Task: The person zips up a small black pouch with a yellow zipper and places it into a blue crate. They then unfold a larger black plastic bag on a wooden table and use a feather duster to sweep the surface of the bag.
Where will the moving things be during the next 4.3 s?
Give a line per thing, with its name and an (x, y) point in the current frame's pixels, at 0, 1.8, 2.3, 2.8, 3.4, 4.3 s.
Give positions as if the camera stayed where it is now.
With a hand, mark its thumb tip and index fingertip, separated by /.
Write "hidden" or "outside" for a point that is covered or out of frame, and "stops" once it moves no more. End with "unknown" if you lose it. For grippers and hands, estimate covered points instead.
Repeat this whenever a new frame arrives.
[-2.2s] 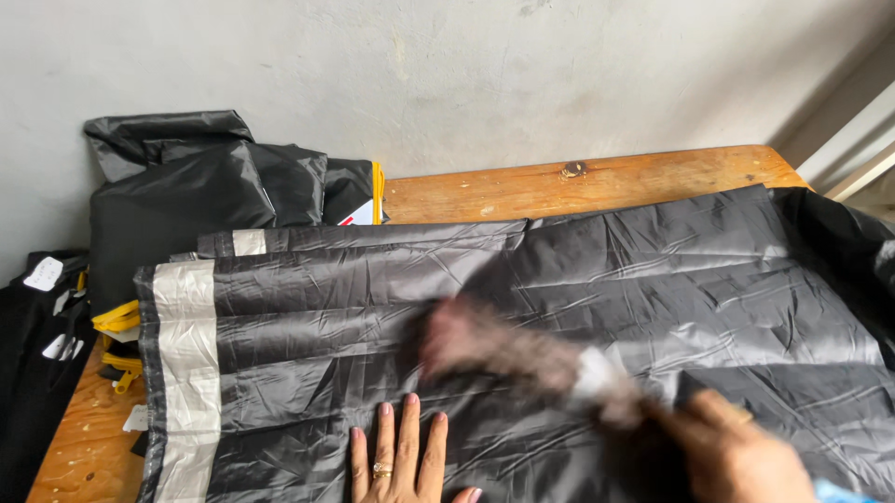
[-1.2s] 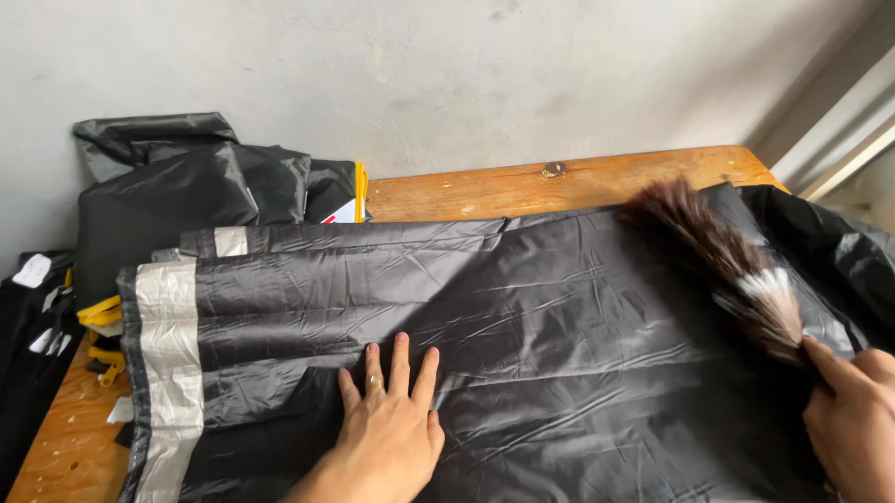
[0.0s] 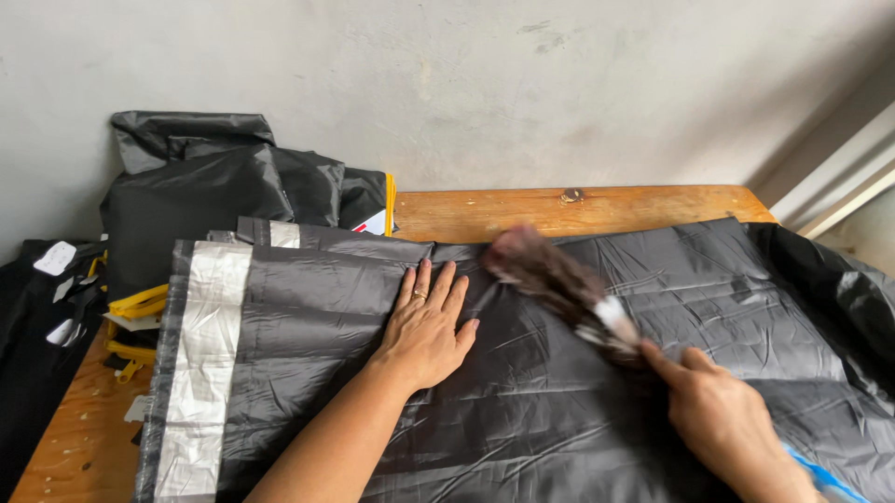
feather duster with blue handle: (604, 320) (536, 408) (536, 408) (549, 433) (570, 370) (606, 311)
left hand: (477, 330)/(465, 286) (473, 330)/(460, 283) (474, 332)/(463, 284) (478, 332)/(467, 287) (479, 306)/(450, 274) (487, 313)/(444, 265)

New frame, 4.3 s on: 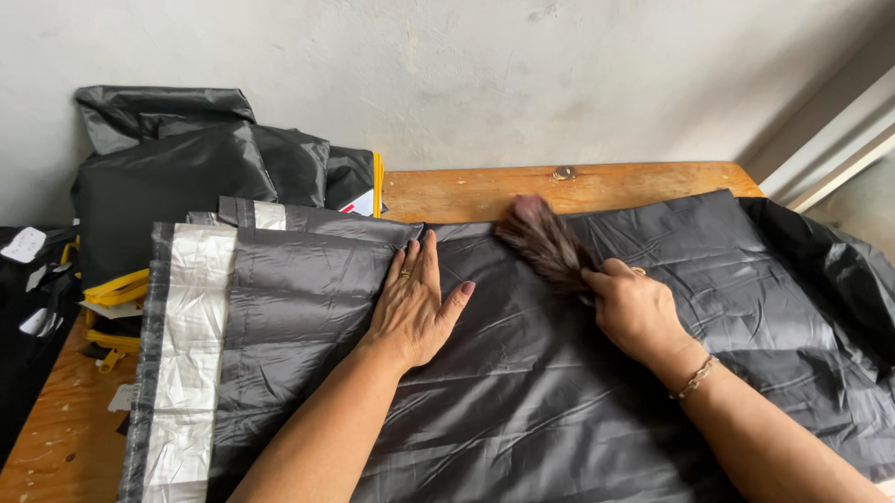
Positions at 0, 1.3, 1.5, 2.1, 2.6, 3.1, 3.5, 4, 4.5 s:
feather duster with blue handle: (594, 286) (674, 267) (636, 274) (639, 272) (614, 277) (587, 295) (561, 344) (630, 275) (587, 262)
left hand: (475, 290)/(431, 242) (469, 314)/(444, 265) (469, 314)/(445, 264) (468, 315)/(436, 252) (465, 318)/(432, 243) (466, 318)/(433, 239) (455, 322)/(442, 304) (450, 291)/(443, 275) (401, 254)/(415, 244)
right hand: (597, 300)/(576, 293) (679, 294)/(667, 277) (647, 305)/(630, 285) (646, 301)/(630, 276) (628, 299)/(609, 290) (603, 314)/(585, 302) (571, 350)/(551, 330) (648, 307)/(632, 287) (597, 286)/(589, 277)

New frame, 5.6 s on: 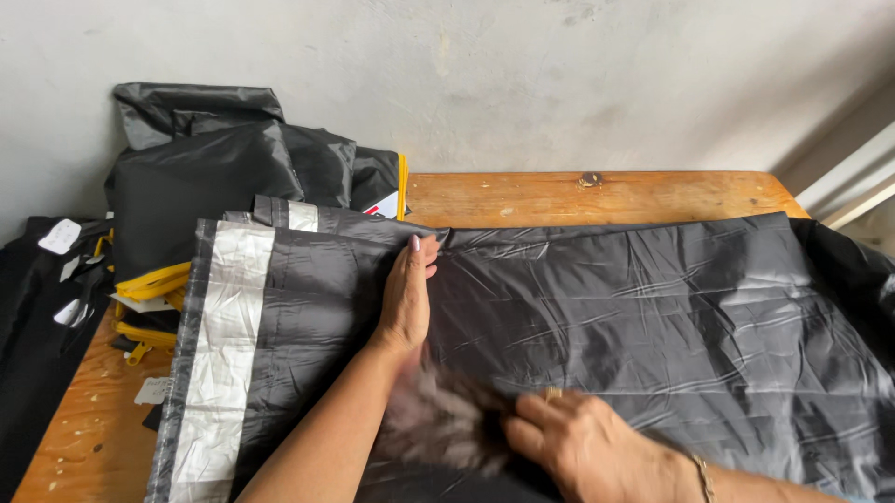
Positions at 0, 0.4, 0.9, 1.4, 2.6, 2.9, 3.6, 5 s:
feather duster with blue handle: (524, 436) (675, 288) (533, 409) (533, 381) (652, 298) (581, 384) (635, 473) (635, 410)
left hand: (411, 250)/(437, 245) (421, 254)/(443, 249) (436, 262)/(451, 253) (434, 261)/(450, 253) (466, 301)/(464, 269) (455, 291)/(456, 286) (464, 266)/(459, 263) (478, 278)/(467, 257)
right hand: (527, 450)/(526, 447) (686, 334)/(682, 317) (556, 423)/(546, 421) (553, 398)/(549, 395) (671, 323)/(661, 318) (604, 408)/(602, 402) (606, 482)/(614, 481) (652, 421)/(614, 380)

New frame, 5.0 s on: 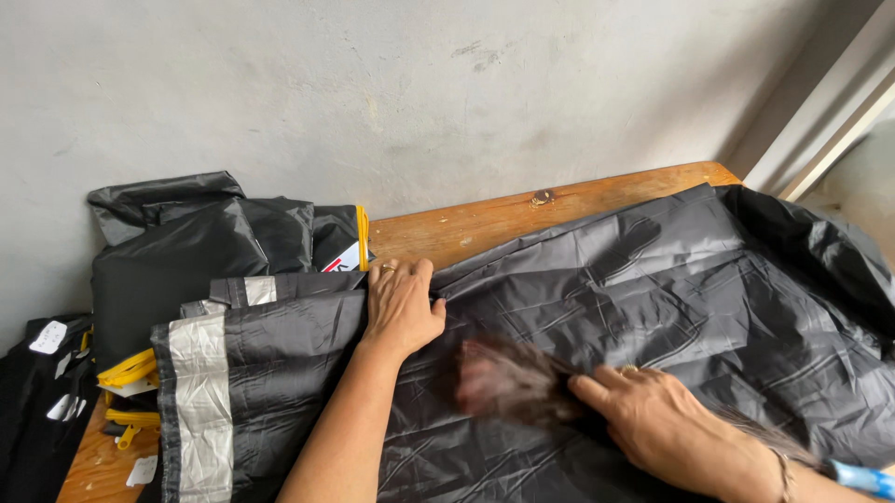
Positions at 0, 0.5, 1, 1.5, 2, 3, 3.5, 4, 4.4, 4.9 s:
feather duster with blue handle: (608, 412) (604, 246) (536, 263) (554, 263) stops
large black plastic bag with silver stripe: (524, 370) (532, 391) (552, 401) (555, 396) (569, 395) (531, 417) (525, 427) (524, 427) (538, 423) (525, 421)
left hand: (442, 308)/(428, 290) (469, 331)/(474, 330) (486, 360)/(483, 361) (452, 338)/(460, 336) (599, 415)/(590, 391) (499, 404)/(476, 396) (415, 371)/(396, 378) (468, 429)/(481, 427) (489, 374)/(499, 347) (465, 392)/(488, 356)
right hand: (623, 421)/(580, 386) (605, 259)/(545, 231) (508, 275)/(497, 268) (576, 347)/(556, 298) (589, 295)/(580, 286) (580, 376)/(561, 364) (573, 379)/(558, 371) (567, 378)/(549, 360) (566, 373)/(559, 359) (538, 427)/(569, 409)

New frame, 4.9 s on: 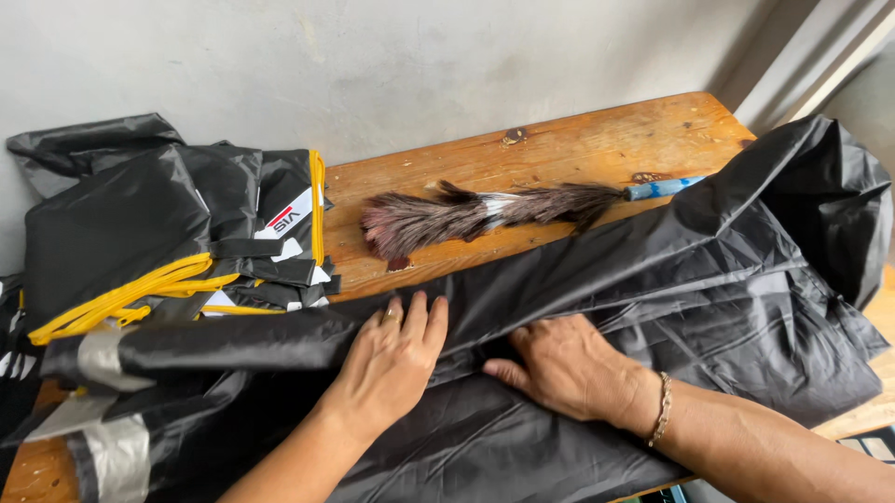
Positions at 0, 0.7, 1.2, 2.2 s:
large black plastic bag with silver stripe: (482, 370) (477, 389) (459, 391) (473, 382)
left hand: (418, 344)/(442, 308) (393, 366)/(421, 334) (422, 401)/(403, 334) (526, 366)/(517, 286)
right hand: (490, 377)/(525, 358) (592, 345)/(548, 301) (579, 320)/(553, 286) (527, 334)/(556, 264)

